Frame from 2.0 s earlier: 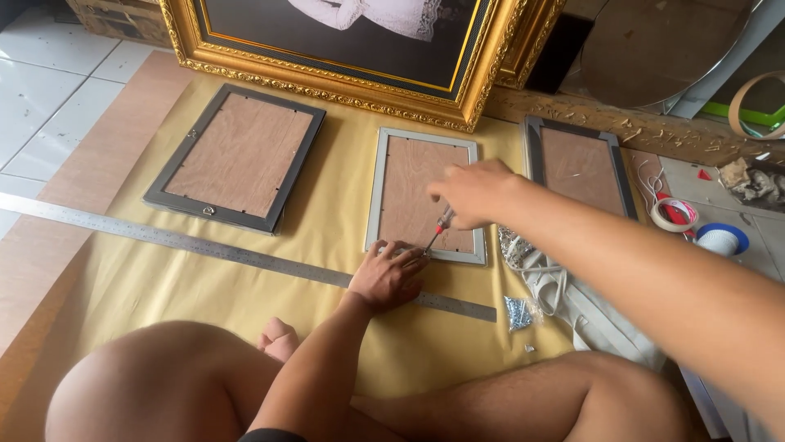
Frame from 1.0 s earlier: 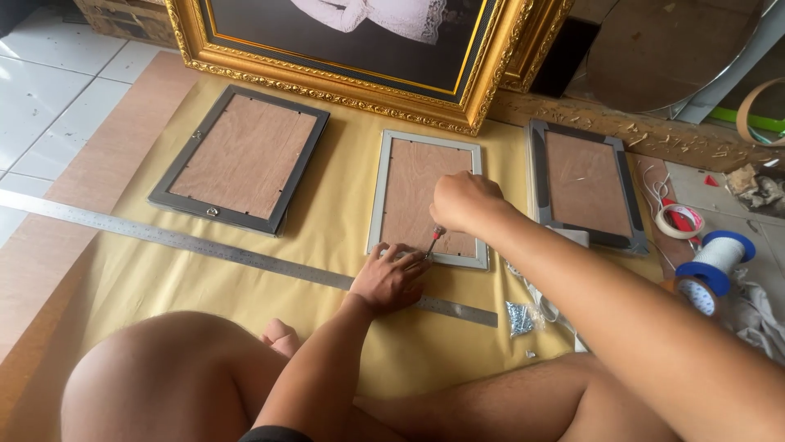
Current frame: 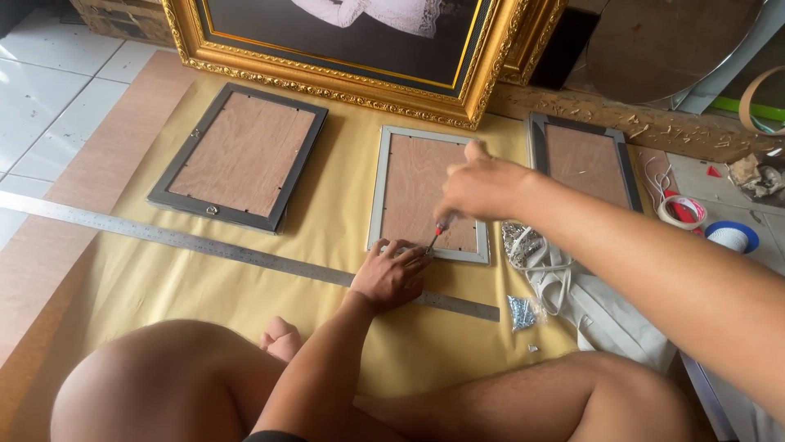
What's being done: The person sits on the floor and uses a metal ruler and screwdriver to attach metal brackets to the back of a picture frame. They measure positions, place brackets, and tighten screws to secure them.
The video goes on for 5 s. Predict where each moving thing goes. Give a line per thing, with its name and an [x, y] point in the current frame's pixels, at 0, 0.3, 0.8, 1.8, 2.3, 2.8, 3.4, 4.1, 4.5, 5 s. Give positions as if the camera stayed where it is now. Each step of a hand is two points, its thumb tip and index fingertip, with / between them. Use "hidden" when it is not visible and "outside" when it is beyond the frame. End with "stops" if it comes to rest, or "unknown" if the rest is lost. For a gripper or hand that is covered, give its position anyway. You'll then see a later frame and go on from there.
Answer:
screwdriver with clear and red handle: [439, 228] [444, 223] [433, 232] [440, 226] [440, 227] [435, 229] [439, 232] [442, 231] [470, 236] [527, 239]
left hand: [419, 280]/[428, 261] [418, 279]/[428, 260] [418, 280]/[427, 262] [419, 278]/[426, 261] [421, 280]/[426, 263] [418, 280]/[426, 261] [417, 280]/[429, 261] [414, 273]/[427, 259] [416, 291]/[410, 281] [372, 226]/[356, 211]
right hand: [463, 202]/[455, 222] [452, 202]/[455, 213] [427, 224]/[435, 228] [446, 223]/[423, 205] [448, 211]/[455, 213] [431, 218]/[436, 226] [440, 224]/[440, 228] [449, 218]/[450, 223] [495, 237]/[489, 235] [502, 247]/[504, 240]

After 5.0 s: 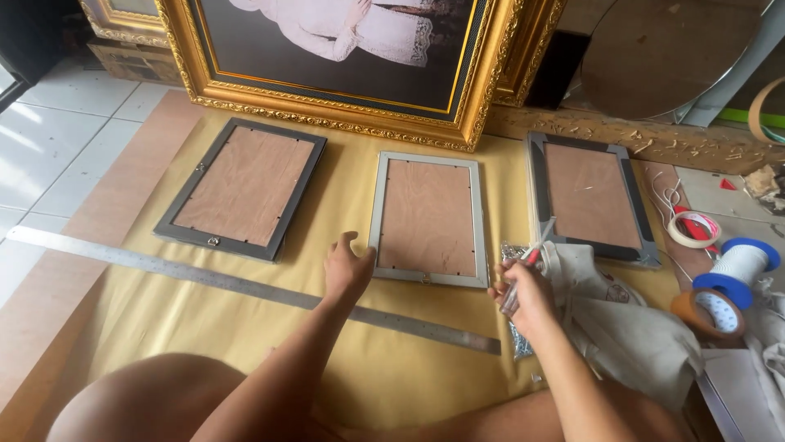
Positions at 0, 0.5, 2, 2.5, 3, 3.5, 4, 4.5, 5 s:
screwdriver with clear and red handle: [529, 263] [500, 249] [552, 253] [540, 272] [516, 285] [511, 289] [478, 313] [501, 291] [512, 279]
light gray picture frame: [428, 217] [428, 217] [428, 214] [413, 244] [408, 248] [415, 251] stops
left hand: [371, 253]/[356, 238] [382, 251]/[358, 245] [366, 227]/[364, 226] [343, 249]/[348, 251] [350, 222]/[328, 235] [353, 277]/[326, 255] [308, 306]/[321, 286] [309, 291]/[306, 289] [337, 287]/[321, 282]
right hand: [503, 272]/[505, 264] [488, 270]/[482, 254] [536, 243]/[538, 244] [513, 281]/[517, 274] [501, 304]/[504, 292] [506, 312]/[502, 301] [477, 340]/[472, 331] [487, 313]/[489, 306] [498, 299]/[503, 291]

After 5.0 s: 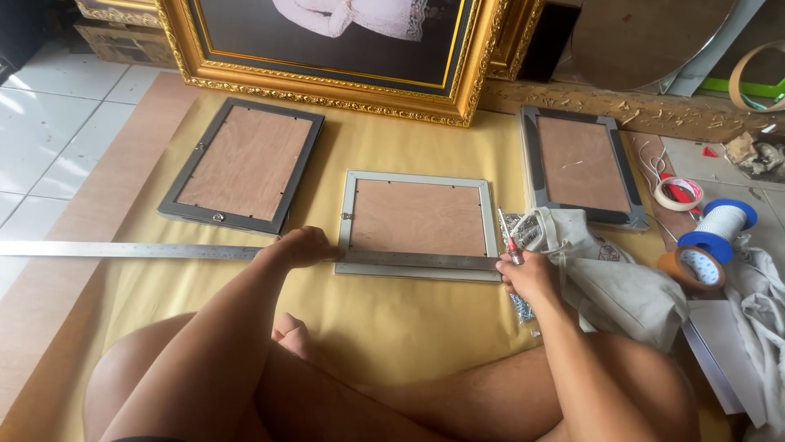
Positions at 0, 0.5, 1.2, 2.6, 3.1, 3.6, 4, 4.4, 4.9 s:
screwdriver with clear and red handle: [513, 246] [509, 247] [515, 242] [505, 247] [501, 230] [477, 232] [472, 251] [461, 257] [456, 260]
right hand: [500, 265]/[504, 258] [499, 271]/[502, 262] [506, 266]/[505, 256] [501, 270]/[501, 259] [490, 243]/[511, 216] [459, 239]/[470, 215] [450, 245]/[450, 245] [437, 251]/[440, 262] [433, 257]/[436, 267]

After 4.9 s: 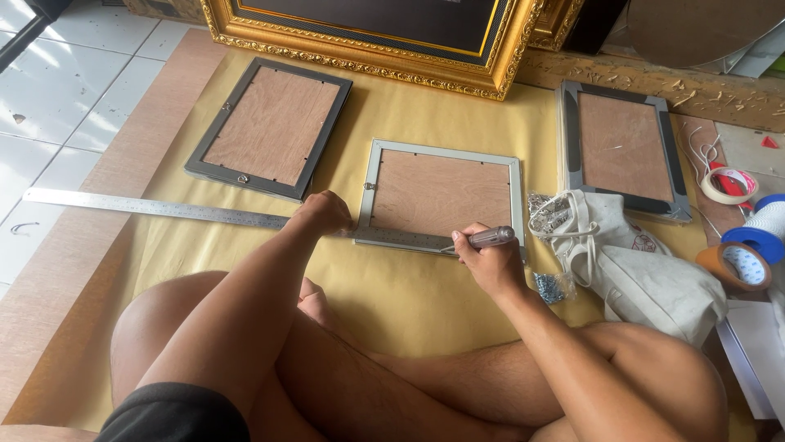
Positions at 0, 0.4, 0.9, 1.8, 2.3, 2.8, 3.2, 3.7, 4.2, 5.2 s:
screwdriver with clear and red handle: [481, 239] [480, 239] [481, 238] [467, 224] [546, 200] [647, 228] [634, 199] [629, 195] [606, 216] [563, 276]
left hand: [354, 229]/[351, 224] [355, 230]/[351, 225] [354, 230]/[351, 224] [354, 225]/[351, 223] [358, 220]/[351, 210] [428, 236]/[439, 219] [550, 230]/[550, 230] [526, 230]/[531, 226] [530, 235]/[527, 225] [529, 295]/[521, 294]
right hand: [456, 235]/[458, 245] [455, 234]/[458, 245] [456, 232]/[459, 243] [450, 225]/[452, 236] [519, 191]/[513, 192] [602, 213]/[665, 190] [591, 198]/[660, 161] [634, 177]/[628, 165] [590, 221]/[628, 193] [563, 282]/[567, 287]

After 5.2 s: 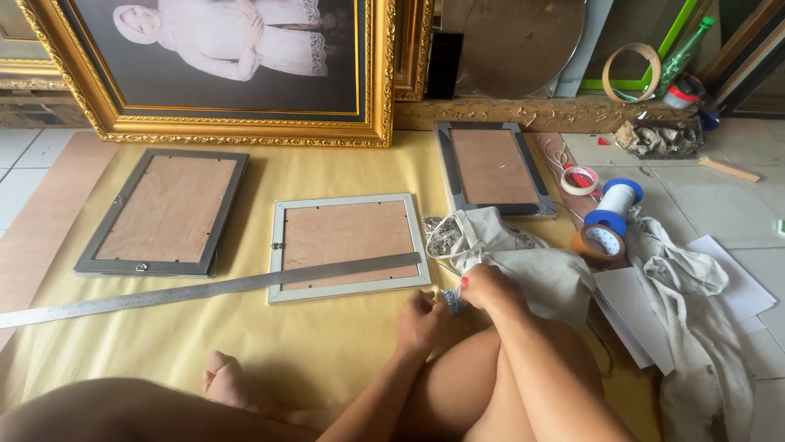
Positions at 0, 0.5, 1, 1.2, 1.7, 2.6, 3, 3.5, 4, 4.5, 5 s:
screwdriver with clear and red handle: [464, 281] [461, 280] [457, 280] [461, 278] [415, 231] [386, 252] [387, 258] [390, 269] [387, 274] [392, 250] [356, 274]
small metal hanging bracket: hidden hidden hidden hidden [324, 244] [356, 261] [361, 262] [365, 275] [363, 283] [351, 274] hidden
left hand: [442, 306]/[437, 307] [454, 321]/[450, 319] [465, 332]/[457, 324] [446, 316]/[438, 317] [323, 246]/[316, 237] [350, 261]/[351, 262] [353, 264]/[356, 263] [363, 277]/[364, 277] [362, 285]/[362, 283] [351, 275]/[350, 271] [345, 272]/[342, 268]
right hand: [463, 287]/[470, 290] [459, 284]/[466, 290] [459, 290]/[470, 292] [461, 285]/[468, 286] [393, 243]/[392, 240] [361, 254]/[364, 251] [361, 261]/[363, 260] [372, 277]/[369, 273] [361, 286]/[364, 283] [374, 249]/[380, 266] [369, 298]/[371, 279]

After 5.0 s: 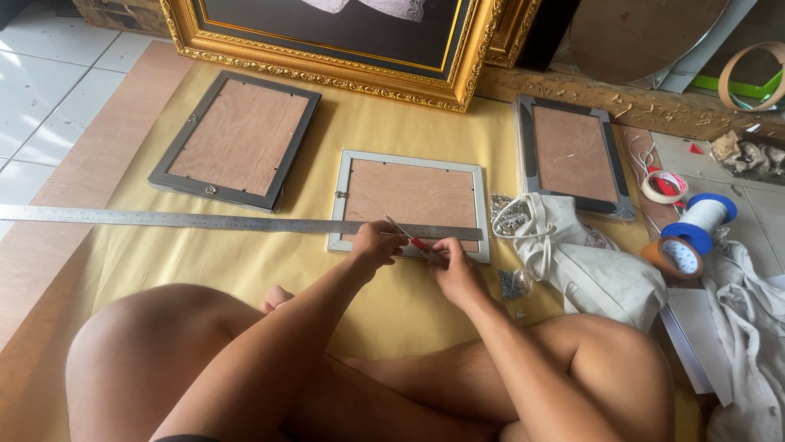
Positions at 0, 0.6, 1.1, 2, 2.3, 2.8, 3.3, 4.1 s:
screwdriver with clear and red handle: [420, 244] [453, 213] [452, 220] [448, 214] [441, 213] [442, 213] [438, 216] [436, 218]
left hand: [405, 239]/[401, 234] [412, 246]/[413, 240] [409, 248]/[412, 244] [409, 244]/[409, 241] [409, 245]/[410, 243] [410, 247]/[413, 244] [409, 247]/[413, 245] [410, 263]/[411, 240]
right hand: [429, 271]/[434, 252] [476, 221]/[474, 200] [463, 223]/[463, 205] [456, 207]/[461, 181] [450, 201]/[451, 173] [447, 204]/[449, 176] [443, 207]/[444, 180] [442, 213]/[441, 193]

